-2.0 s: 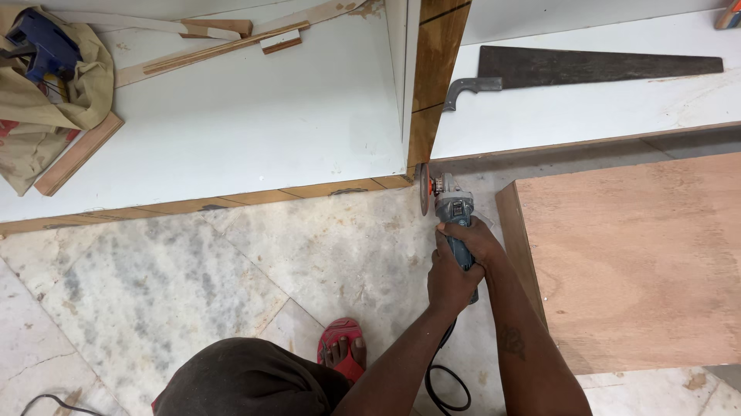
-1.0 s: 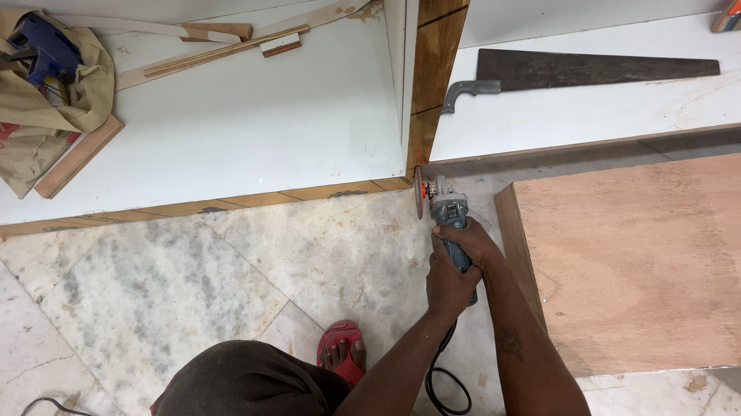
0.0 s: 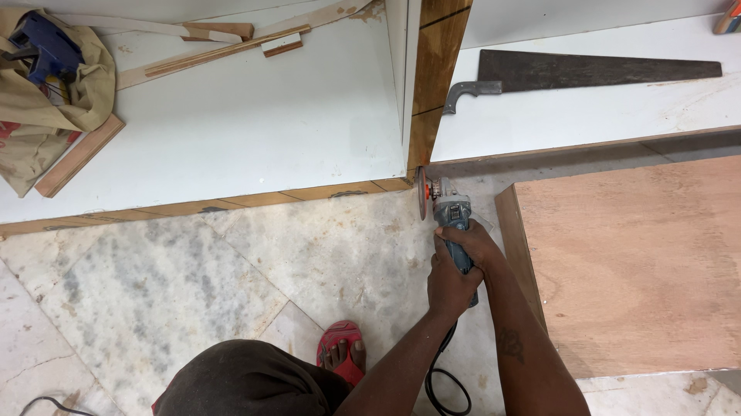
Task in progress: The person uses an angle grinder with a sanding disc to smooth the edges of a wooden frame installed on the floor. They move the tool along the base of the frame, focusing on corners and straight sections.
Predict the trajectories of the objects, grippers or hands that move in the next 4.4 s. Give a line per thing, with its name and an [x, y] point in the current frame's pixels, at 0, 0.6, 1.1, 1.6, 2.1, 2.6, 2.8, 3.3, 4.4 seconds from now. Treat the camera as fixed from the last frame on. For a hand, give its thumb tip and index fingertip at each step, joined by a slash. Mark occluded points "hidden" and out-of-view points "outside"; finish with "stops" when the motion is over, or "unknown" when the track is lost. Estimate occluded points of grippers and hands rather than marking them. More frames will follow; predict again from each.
angle grinder with orange disc: [452, 217] [453, 219] [450, 220] [447, 220] [450, 219] [447, 220] [448, 222] [450, 221] [506, 235]
left hand: [482, 271]/[434, 233] [481, 271]/[434, 232] [480, 272]/[432, 234] [480, 270]/[429, 235] [479, 271]/[431, 234] [480, 270]/[430, 238] [479, 273]/[431, 238] [481, 272]/[432, 237] [526, 303]/[480, 249]
right hand: [440, 229]/[449, 232] [442, 230]/[448, 229] [439, 230]/[445, 231] [436, 231]/[443, 232] [437, 231]/[444, 231] [436, 234]/[447, 235] [436, 234]/[445, 236] [439, 233]/[447, 235] [493, 246]/[491, 239]

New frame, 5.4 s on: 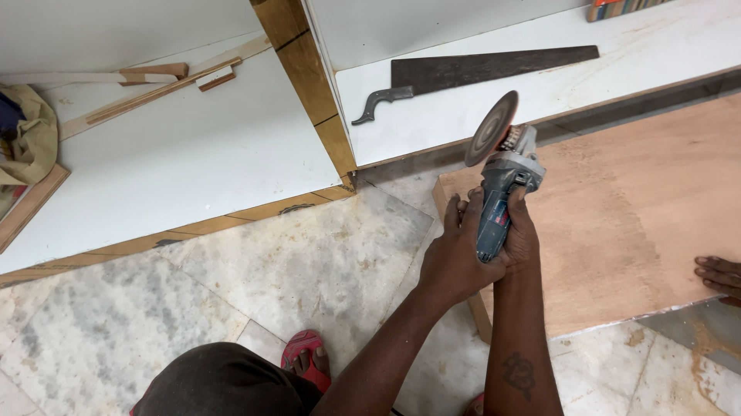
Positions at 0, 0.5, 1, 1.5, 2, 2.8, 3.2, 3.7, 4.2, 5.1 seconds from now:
angle grinder with orange disc: [501, 187] [445, 210] [376, 273] [290, 332] [296, 301] [182, 320] [69, 399] outside outside outside
black power cord: [385, 366] [385, 366] [385, 366] [385, 366] [385, 366] [385, 366] [385, 366] [385, 366] outside hidden
left hand: [504, 268]/[472, 188] [433, 293]/[413, 218] [370, 365]/[342, 284] outside/[249, 359] [304, 387]/[252, 325] [206, 358]/[191, 316] outside/[124, 389] outside outside unknown
right hand: [520, 192]/[488, 186] [435, 225]/[433, 208] [369, 290]/[367, 263] [283, 348]/[289, 325] [289, 314]/[292, 296] [174, 331]/[198, 303] [3, 414]/[59, 354] outside unknown

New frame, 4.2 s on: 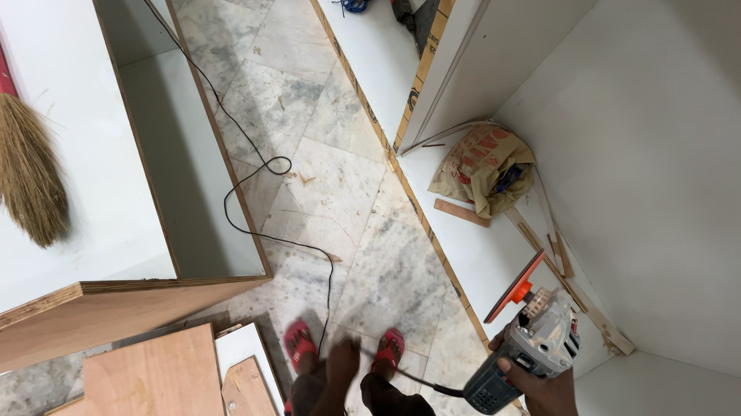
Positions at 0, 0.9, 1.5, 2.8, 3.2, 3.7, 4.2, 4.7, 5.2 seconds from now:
angle grinder with orange disc: [527, 347] [404, 170] [404, 125] [416, 150] [417, 155] [416, 151] [412, 150] [410, 148] [424, 132]
black power cord: [328, 300] [271, 88] [326, 120] [406, 86] stops
left hand: [362, 330]/[355, 343] [293, 41]/[301, 32] [343, 132]/[342, 136] [443, 130]/[441, 135] [448, 136]/[446, 142] [434, 130]/[435, 136] [440, 132]/[439, 136] [437, 128]/[435, 131] [422, 143]/[423, 148]
right hand: [498, 357]/[517, 328] [403, 163]/[405, 165] [400, 119]/[403, 125] [408, 140]/[413, 155] [407, 144]/[414, 159] [408, 140]/[414, 156] [402, 139]/[410, 155] [400, 138]/[407, 151] [424, 124]/[425, 136]

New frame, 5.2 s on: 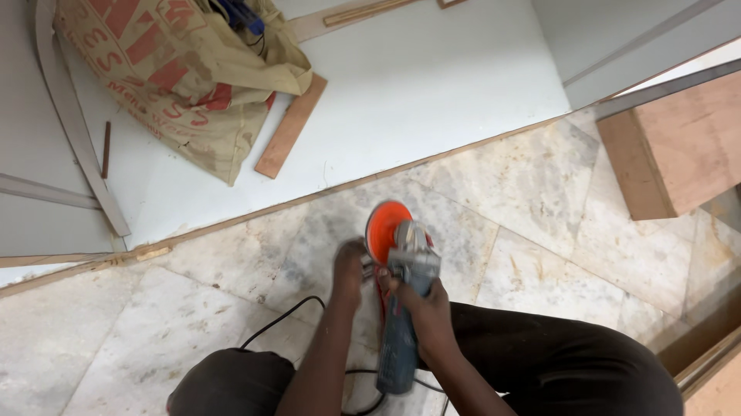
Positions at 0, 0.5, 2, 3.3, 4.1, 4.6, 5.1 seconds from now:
angle grinder with orange disc: [408, 283] [457, 245] [318, 257] [326, 248] [346, 242] [359, 236] [384, 231]
left hand: [362, 245]/[365, 241] [459, 332]/[419, 256] [370, 303]/[308, 278] [371, 298]/[315, 272] [390, 295]/[332, 267] [400, 289]/[342, 257] [411, 290]/[362, 250]
right hand: [396, 283]/[403, 274] [452, 243]/[448, 240] [306, 275]/[322, 260] [313, 267]/[331, 257] [332, 260]/[351, 255] [345, 252]/[364, 248] [369, 243]/[379, 242]

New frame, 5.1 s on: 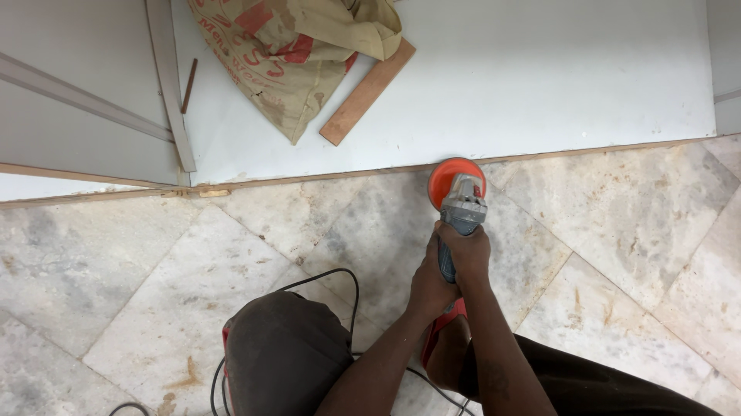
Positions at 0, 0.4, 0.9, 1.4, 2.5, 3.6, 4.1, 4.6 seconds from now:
angle grinder with orange disc: [461, 216] [395, 210] [351, 194] [344, 207] outside outside outside outside
black power cord: [326, 273] [326, 273] [326, 273] [283, 246] outside [202, 343] outside outside
left hand: [471, 284]/[431, 229] [423, 275]/[375, 230] [387, 268]/[334, 218] [300, 241]/[299, 224] outside [215, 346]/[218, 346] outside outside
right hand: [441, 223]/[452, 226] [373, 223]/[394, 221] [335, 210]/[347, 204] [321, 209]/[333, 199] outside outside outside outside

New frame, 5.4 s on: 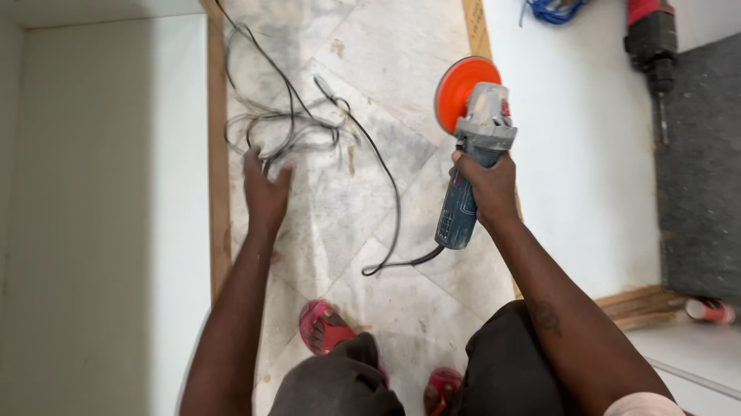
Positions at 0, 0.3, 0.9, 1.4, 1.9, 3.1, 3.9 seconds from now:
angle grinder with orange disc: [477, 150] [499, 184] [571, 149] [554, 116] [489, 25] [677, 235] [722, 285]
black power cord: [289, 127] [386, 121] stops
left hand: [292, 179]/[268, 163] [457, 253]/[445, 193] [532, 234]/[509, 200] [513, 191]/[494, 155] [441, 99]/[426, 61] [577, 264]/[592, 243] [486, 125]/[483, 114]
right hand: [457, 154]/[467, 140] [477, 183]/[484, 176] [555, 142]/[550, 143] [537, 101]/[534, 104] [476, 9]/[475, 19] [673, 210]/[680, 217] [696, 268]/[692, 280]

